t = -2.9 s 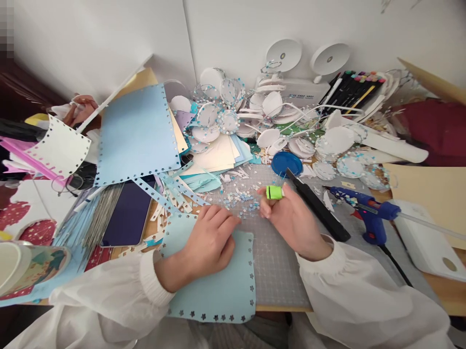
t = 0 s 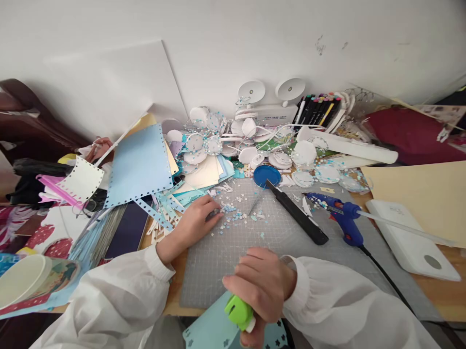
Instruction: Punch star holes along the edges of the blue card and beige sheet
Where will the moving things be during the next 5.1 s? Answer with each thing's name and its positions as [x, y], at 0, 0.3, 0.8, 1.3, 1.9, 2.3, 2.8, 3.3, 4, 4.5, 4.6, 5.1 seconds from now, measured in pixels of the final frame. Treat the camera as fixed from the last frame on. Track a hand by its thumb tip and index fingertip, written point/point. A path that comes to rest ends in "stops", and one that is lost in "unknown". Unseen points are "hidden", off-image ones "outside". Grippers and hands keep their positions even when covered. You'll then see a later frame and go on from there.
light blue star-punched card: [222, 328] [225, 318] [224, 316] [227, 317] [225, 326] [228, 319] [226, 322] [224, 318] [222, 326] [215, 325] stops
green star punch: [240, 312] [238, 304] [235, 300] [236, 299] [232, 298] [233, 289] [231, 290] [229, 289] [229, 310] [228, 328] [229, 327] [230, 321]
left hand: [221, 212]/[223, 210] [218, 202]/[220, 205] [221, 203]/[224, 205] [204, 194]/[207, 195] [176, 206]/[181, 202] [205, 197]/[213, 199] [207, 204]/[206, 205] [215, 194]/[213, 197] [174, 201]/[172, 198] [261, 239]/[266, 228] [261, 221]/[261, 217] [231, 198]/[231, 200]
right hand: outside/[220, 289] [228, 334]/[225, 279] outside/[221, 277] [236, 338]/[222, 275] [238, 329]/[219, 275] [235, 319]/[221, 268] [235, 320]/[219, 271] [231, 319]/[218, 271] outside/[217, 284] outside/[216, 294] outside/[216, 293] outside/[219, 290]

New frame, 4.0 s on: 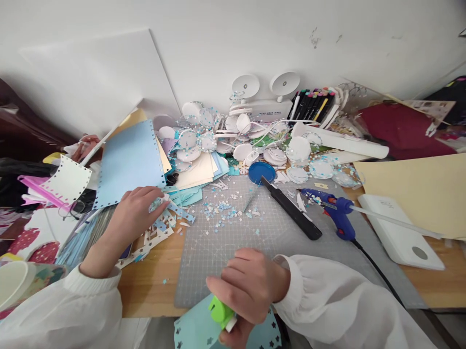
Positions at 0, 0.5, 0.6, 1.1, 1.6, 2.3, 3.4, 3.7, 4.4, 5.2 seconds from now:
light blue star-punched card: [215, 330] [208, 329] [207, 326] [209, 326] [214, 341] [210, 324] [212, 326] [214, 328] [216, 332] [216, 313]
green star punch: [222, 312] [222, 331] [222, 329] [224, 323] [221, 312] [221, 309] [222, 308] [222, 308] [221, 300] [238, 225]
left hand: [166, 201]/[164, 198] [256, 237]/[261, 226] [255, 219]/[255, 215] [224, 197]/[224, 198] [152, 202]/[153, 195] [232, 232]/[234, 210] [235, 195]/[234, 197] [228, 189]/[228, 191] [200, 203]/[206, 203] [192, 263]/[187, 276]
right hand: outside/[210, 286] outside/[210, 296] outside/[209, 295] outside/[213, 291] [225, 348]/[210, 286] outside/[210, 281] [212, 347]/[211, 283] [211, 346]/[211, 282] [221, 325]/[212, 280] [229, 232]/[235, 219]

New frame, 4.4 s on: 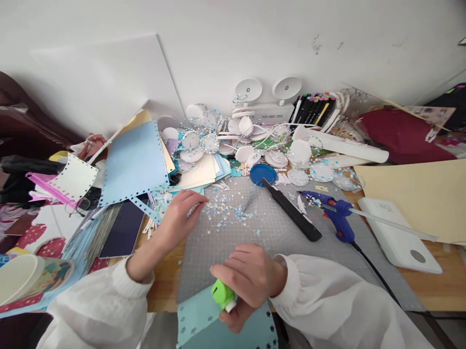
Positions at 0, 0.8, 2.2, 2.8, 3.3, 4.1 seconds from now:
light blue star-punched card: [218, 325] [218, 308] outside outside outside outside
green star punch: [224, 295] [241, 224] [249, 219] [258, 208] [230, 205] [258, 204]
left hand: [203, 203]/[209, 202] [195, 260]/[189, 273] outside outside [184, 347]/[198, 346] [189, 345]/[202, 342]
right hand: [223, 318]/[215, 276] [231, 231]/[238, 219] [243, 216]/[240, 220] [238, 206]/[241, 206] [211, 204]/[216, 207] [254, 203]/[245, 204]

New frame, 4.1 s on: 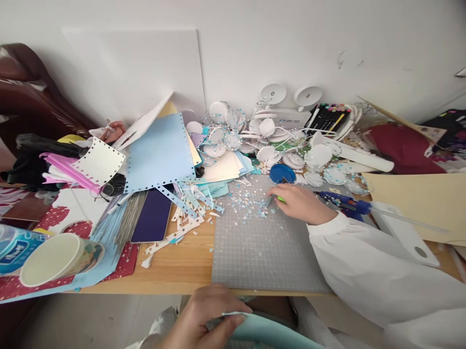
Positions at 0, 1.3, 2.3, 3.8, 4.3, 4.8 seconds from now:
light blue star-punched card: [266, 333] [281, 306] [262, 272] [268, 287] [267, 289] [265, 292]
green star punch: [280, 199] [307, 224] [279, 198] stops
teal tweezers: [269, 201] [296, 209] [294, 196] [295, 211] stops
left hand: [241, 317]/[251, 315] [244, 276]/[244, 288] [243, 233]/[238, 240] [242, 240]/[246, 236] [240, 242]/[244, 236] [263, 265]/[258, 237]
right hand: [277, 198]/[268, 198] [304, 218]/[294, 216] [279, 200]/[272, 192] [266, 239]/[257, 235] [267, 240]/[256, 235] [268, 254]/[257, 235]

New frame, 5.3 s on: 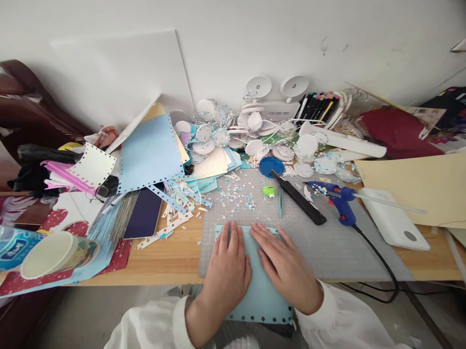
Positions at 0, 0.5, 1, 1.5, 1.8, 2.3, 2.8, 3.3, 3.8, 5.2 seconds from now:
light blue star-punched card: [253, 276] [254, 276] [225, 280] [223, 278] [221, 276] [221, 272] [221, 273] [222, 274] [221, 273] [219, 277]
black utility knife: [300, 200] [300, 200] [300, 200] [297, 198] [289, 194] [308, 261] [299, 252] [297, 248] [290, 242] [290, 254]
left hand: [244, 256]/[242, 229] [242, 256]/[237, 230] [235, 252]/[236, 226] [244, 255]/[240, 228] [246, 259]/[249, 232] [245, 257]/[244, 227] [249, 260]/[245, 225] [250, 260]/[244, 226] [249, 261]/[244, 226] [239, 281]/[249, 236]
right hand: [263, 251]/[248, 230] [278, 250]/[264, 230] [274, 263]/[259, 251] [297, 205]/[297, 193] [292, 199]/[289, 186] [332, 276]/[308, 257] [332, 264]/[292, 249] [327, 255]/[291, 245] [310, 248]/[276, 239] [284, 261]/[268, 250]

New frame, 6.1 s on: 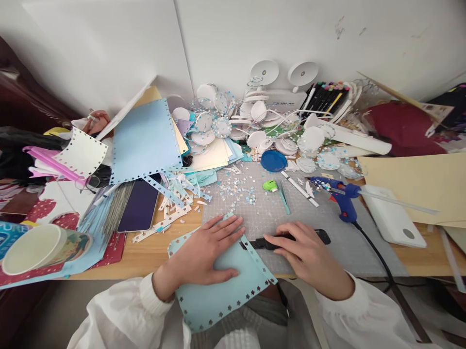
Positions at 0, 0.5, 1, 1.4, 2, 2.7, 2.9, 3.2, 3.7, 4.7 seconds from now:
black utility knife: [288, 240] [292, 258] [293, 264] [298, 280] [292, 260] [277, 229] [270, 219] [267, 216] [294, 212] [329, 226]
narrow light blue star-punched strip: hidden hidden hidden hidden hidden hidden hidden hidden [249, 277] [171, 181]
right hand: [279, 246]/[264, 238] [283, 262]/[271, 246] [292, 270]/[278, 253] [301, 287]/[282, 268] [285, 267]/[271, 253] [265, 231]/[255, 223] [261, 223]/[251, 215] [260, 220]/[249, 212] [287, 212]/[286, 199] [266, 252]/[260, 241]

